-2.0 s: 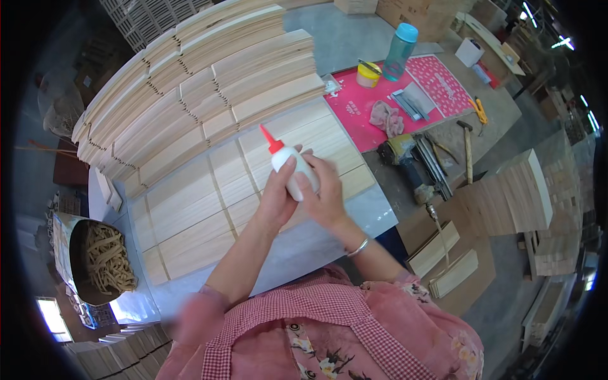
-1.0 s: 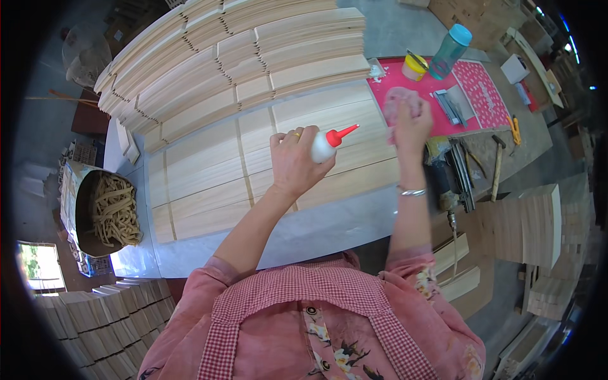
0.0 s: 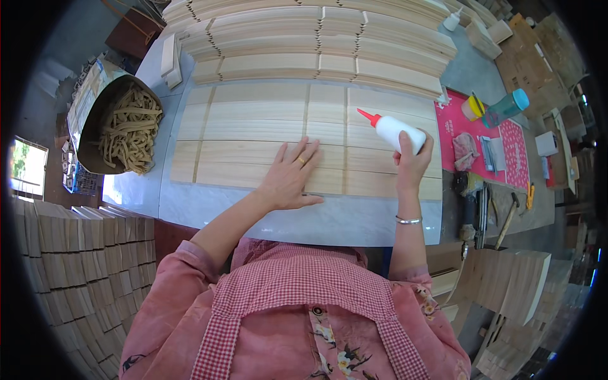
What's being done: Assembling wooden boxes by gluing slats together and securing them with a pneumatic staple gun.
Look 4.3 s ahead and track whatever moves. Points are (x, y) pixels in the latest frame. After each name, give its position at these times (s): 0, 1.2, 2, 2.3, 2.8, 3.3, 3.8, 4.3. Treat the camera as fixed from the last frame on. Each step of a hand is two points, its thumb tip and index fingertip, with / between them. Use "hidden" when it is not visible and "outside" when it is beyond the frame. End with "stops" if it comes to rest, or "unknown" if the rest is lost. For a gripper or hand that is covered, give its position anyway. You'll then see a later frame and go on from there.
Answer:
white glue bottle with red nozzle: (397, 134) (383, 187) (356, 117) (341, 98) (346, 157) (347, 200) (278, 113) (240, 89)
right hand: (403, 132)/(414, 128) (388, 185)/(402, 182) (365, 112)/(373, 119) (343, 91)/(356, 99) (349, 154)/(364, 154) (354, 197)/(363, 193) (280, 111)/(293, 105) (236, 83)/(255, 86)

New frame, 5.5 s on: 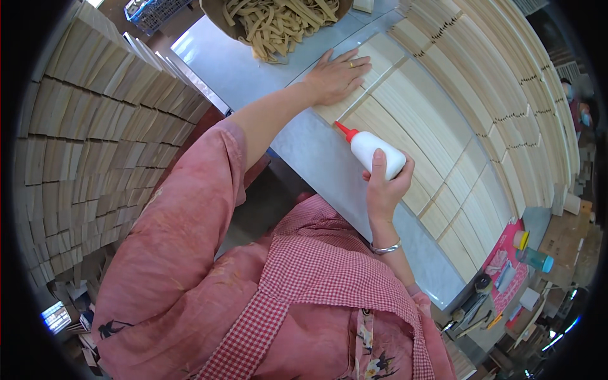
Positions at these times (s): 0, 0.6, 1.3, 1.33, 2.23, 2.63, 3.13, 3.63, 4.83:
white glue bottle with red nozzle: (375, 154) (381, 88) (357, 71) (358, 70) (395, 49) (404, 42) (412, 37) (410, 44) (365, 83)
right hand: (379, 152)/(395, 151) (382, 86)/(397, 67) (353, 71)/(365, 50) (355, 70)/(367, 49) (391, 46)/(406, 34) (400, 41)/(416, 30) (408, 35)/(425, 28) (407, 40)/(425, 36) (364, 77)/(380, 69)

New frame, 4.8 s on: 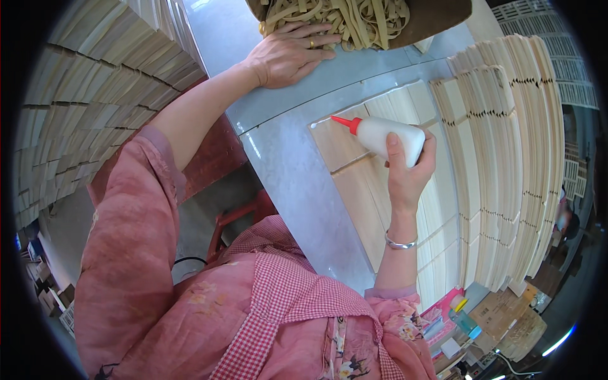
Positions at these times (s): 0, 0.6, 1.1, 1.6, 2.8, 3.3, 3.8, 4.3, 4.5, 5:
white glue bottle with red nozzle: (388, 139) (398, 236) (440, 316) (452, 299) stops
grooved wooden slat (box frame): (364, 217) (364, 217) (364, 217) (364, 217) (416, 240) (405, 241) (373, 250) (375, 255) (375, 254) (375, 265)
left hand: (315, 58)/(327, 51) (294, 48)/(306, 37) (294, 57)/(318, 41) (338, 202)/(374, 192) (337, 206)/(337, 199) (376, 215)/(393, 207) (368, 232)/(382, 220) (334, 252)/(377, 224) (329, 253)/(377, 224) (333, 255)/(382, 236)
right hand: (390, 135)/(409, 129) (392, 248)/(413, 239) (436, 311)/(432, 320) (410, 304)/(427, 301) (409, 314)/(413, 316) (379, 304)/(386, 299) (358, 291)/(364, 291) (358, 291)/(365, 289) (347, 284)/(353, 276) (338, 274)/(341, 264)

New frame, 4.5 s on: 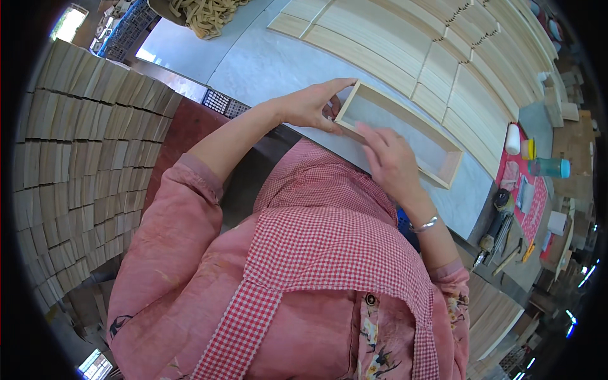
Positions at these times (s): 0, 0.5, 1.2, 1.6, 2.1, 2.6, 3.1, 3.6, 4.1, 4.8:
grooved wooden slat (box frame): (400, 133) (404, 139) (407, 142) (394, 149) (394, 154) (400, 141) (404, 142) (396, 139) (382, 138) (366, 136)
tan rubber band: hidden hidden hidden hidden (232, 49) (382, 47) (367, 88) (380, 144) hidden hidden
left hand: (334, 134)/(355, 82) (339, 133)/(362, 82) (340, 127)/(362, 91) (342, 147)/(359, 117) (353, 143)/(363, 117) (340, 138)/(362, 88) (337, 141)/(355, 83) (336, 135)/(354, 84) (328, 133)/(347, 83) (316, 139)/(334, 93)
right hand: (370, 149)/(365, 131) (354, 144)/(341, 124) (340, 122)/(349, 125) (268, 47)/(264, 39) (253, 60)/(254, 59) (392, 54)/(394, 57) (359, 117)/(368, 120) (398, 185)/(397, 177) (450, 175)/(458, 156) (441, 168)/(452, 154)

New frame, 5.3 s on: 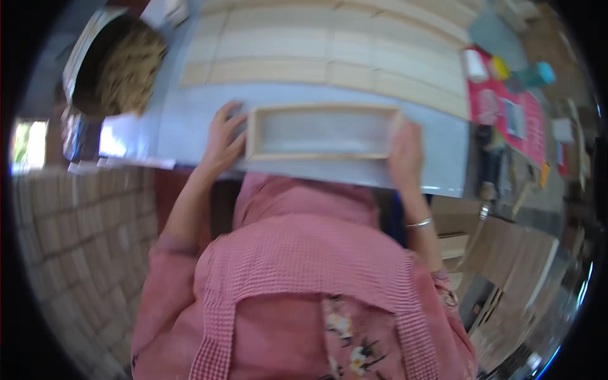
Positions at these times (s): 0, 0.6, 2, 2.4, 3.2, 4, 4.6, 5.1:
white glue bottle with red nozzle: (474, 65) (474, 65) (474, 65) (474, 65) (474, 65) (470, 62) (488, 71) (412, 78)
grooved wooden slat (box frame): (323, 132) (321, 132) (330, 129) (330, 129) (328, 145) (327, 136) stops
tan rubber band: hidden (321, 158) (329, 154) (327, 157) (319, 174) (264, 122) stops
left hand: (244, 137)/(248, 114) (250, 155)/(251, 139) (260, 95)/(266, 104) (259, 94)/(264, 99) (244, 159)/(243, 145) (272, 171)/(257, 144) (304, 180)/(305, 153) (418, 99)/(405, 86)
right hand: (396, 136)/(398, 119) (406, 155)/(402, 140) (416, 118)/(410, 136) (407, 119)/(404, 130) (399, 162)/(405, 159) (462, 69)/(473, 74) (490, 76)/(491, 82) (429, 96)/(429, 83)

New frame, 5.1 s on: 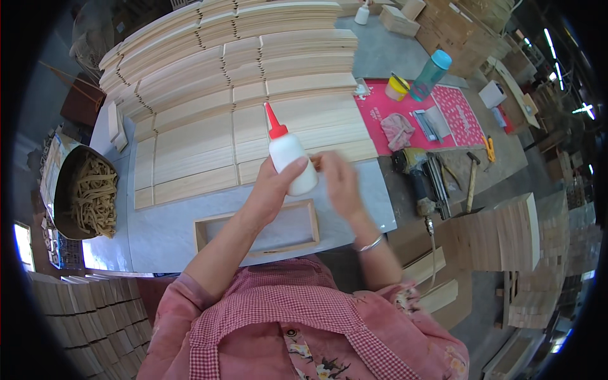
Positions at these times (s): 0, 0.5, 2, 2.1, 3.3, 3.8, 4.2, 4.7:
white glue bottle with red nozzle: (291, 161) (286, 161) (247, 237) (243, 239) (219, 219) (235, 207) (279, 204) (339, 198)
pink cloth rag: (397, 130) (368, 110) (385, 138) stops
left hand: (309, 172)/(303, 162) (294, 179)/(277, 162) (289, 250)/(291, 234) (292, 252)/(294, 236) (294, 256)/(296, 241) (292, 256)/(293, 238) stops
right hand: (327, 160)/(326, 146) (366, 114)/(367, 102) (273, 225)/(276, 189) (269, 230)/(270, 194) (236, 214)/(240, 184) (251, 200)/(260, 173) (295, 193)/(310, 171) (350, 189)/(367, 171)

